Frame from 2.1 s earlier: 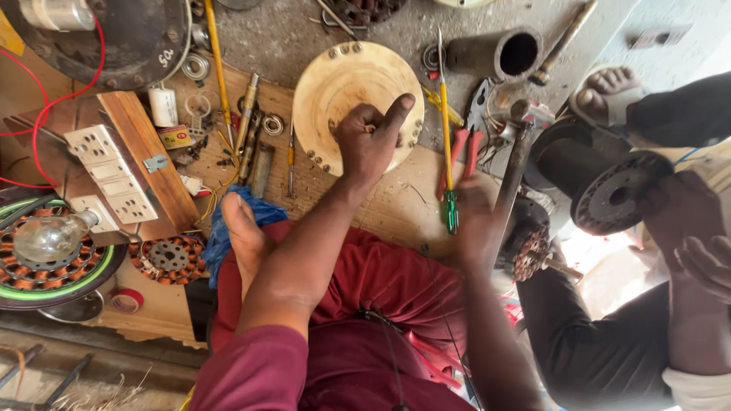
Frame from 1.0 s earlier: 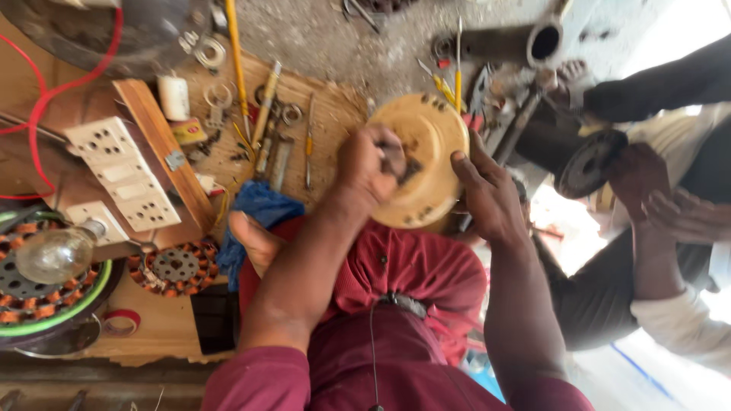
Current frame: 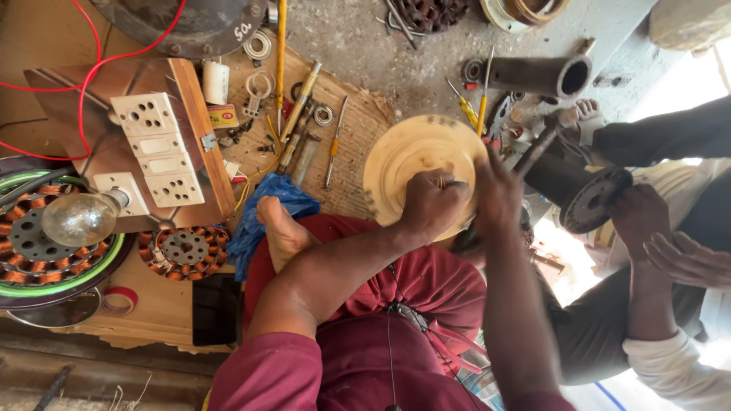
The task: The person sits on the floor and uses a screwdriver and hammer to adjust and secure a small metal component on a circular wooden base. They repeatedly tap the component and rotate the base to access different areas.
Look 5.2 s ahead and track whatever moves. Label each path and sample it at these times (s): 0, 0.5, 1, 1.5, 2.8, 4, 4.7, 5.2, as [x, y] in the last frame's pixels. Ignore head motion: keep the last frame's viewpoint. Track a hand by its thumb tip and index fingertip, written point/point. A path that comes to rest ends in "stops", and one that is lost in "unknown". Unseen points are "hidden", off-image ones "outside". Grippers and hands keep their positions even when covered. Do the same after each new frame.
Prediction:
round cream fan motor housing: [426, 177] [435, 199] [406, 122] [394, 141] [393, 146] [364, 157] [435, 184] [398, 118]
red-handled pliers: [499, 118] [499, 118] [499, 118] [499, 118] [534, 175] [466, 222] [461, 202] [459, 188]
left hand: [463, 188]/[460, 200] [475, 211]/[469, 223] [434, 122]/[413, 133] [424, 150]/[407, 162] [422, 152]/[398, 165] [415, 152]/[402, 162] [461, 180]/[449, 190] [431, 130]/[419, 140]
right hand: [480, 161]/[479, 148] [407, 151]/[400, 135] [485, 201]/[487, 193] [456, 208]/[440, 203] [494, 184]/[510, 168] [447, 236]/[448, 207] [464, 149]/[471, 142] [469, 230]/[468, 223]

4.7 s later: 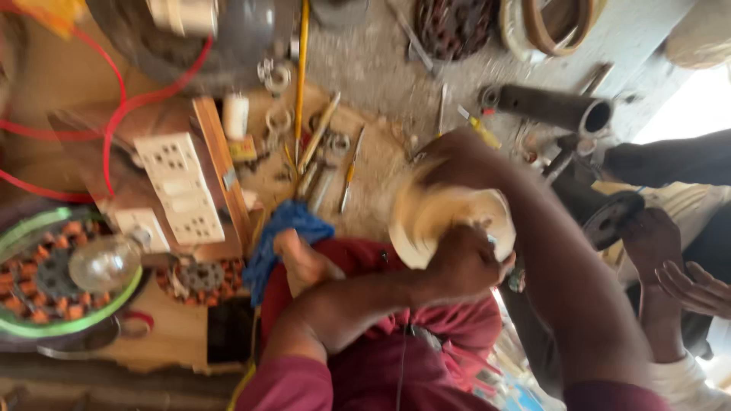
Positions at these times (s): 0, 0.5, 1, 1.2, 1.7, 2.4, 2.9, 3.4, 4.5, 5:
round cream fan motor housing: [450, 219] [413, 162] [407, 177] [399, 173] [400, 153] [389, 155] stops
red-handled pliers: [475, 238] [471, 223] stops
short grey metal tube: [323, 186] [323, 186] [323, 186] [323, 186] [323, 186] [322, 185] [322, 184] [455, 165] [431, 169] [445, 181]
left hand: [478, 227]/[466, 238] [446, 176]/[435, 187] [442, 194]/[421, 208] [438, 191]/[423, 202] [453, 176]/[441, 183] [318, 207]/[298, 178] [333, 183]/[317, 159] [454, 171]/[459, 155] [431, 162]/[417, 139] [451, 183]/[442, 158]
right hand: [478, 183]/[485, 174] [485, 266]/[484, 256] [430, 239]/[443, 233] [449, 237]/[454, 232] [430, 196]/[428, 183] [479, 237]/[477, 230] [469, 236]/[466, 230] [463, 234]/[460, 227] [409, 184]/[425, 164] [424, 185]/[439, 165]

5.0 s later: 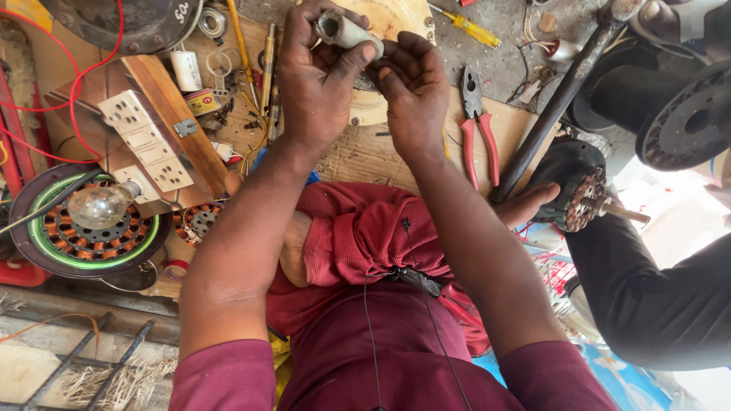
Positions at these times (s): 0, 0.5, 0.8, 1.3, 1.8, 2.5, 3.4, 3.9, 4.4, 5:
round cream fan motor housing: [371, 55] [371, 55] [371, 55] [371, 55] [371, 55] [371, 55] [371, 55] [359, 57] [442, 115] [440, 100]
metal-handled hammer: [555, 105] [540, 138] [536, 141] [612, 135] [450, 111] [484, 138] [510, 165] [520, 162] [528, 53] [528, 53]
short grey metal tube: [347, 32] [394, 60] [403, 54] [390, 55] [371, 65] [333, 36] [286, 72] [259, 77] stops
left hand: [374, 42]/[344, 7] [391, 59]/[387, 62] [397, 58]/[388, 63] [390, 56]/[390, 56] [386, 63]/[388, 41] [376, 43]/[376, 23] [302, 79]/[292, 73] [414, 48]/[397, 41] [465, 131]/[456, 140] [459, 109]/[457, 120]
right hand: [386, 71]/[397, 42] [553, 105]/[565, 96] [546, 97]/[569, 92] [592, 140]/[594, 137] [449, 136]/[460, 86] [476, 143]/[496, 89] [499, 152]/[520, 108] [518, 144]/[534, 122] [488, 83]/[485, 72] [485, 43]/[488, 48]

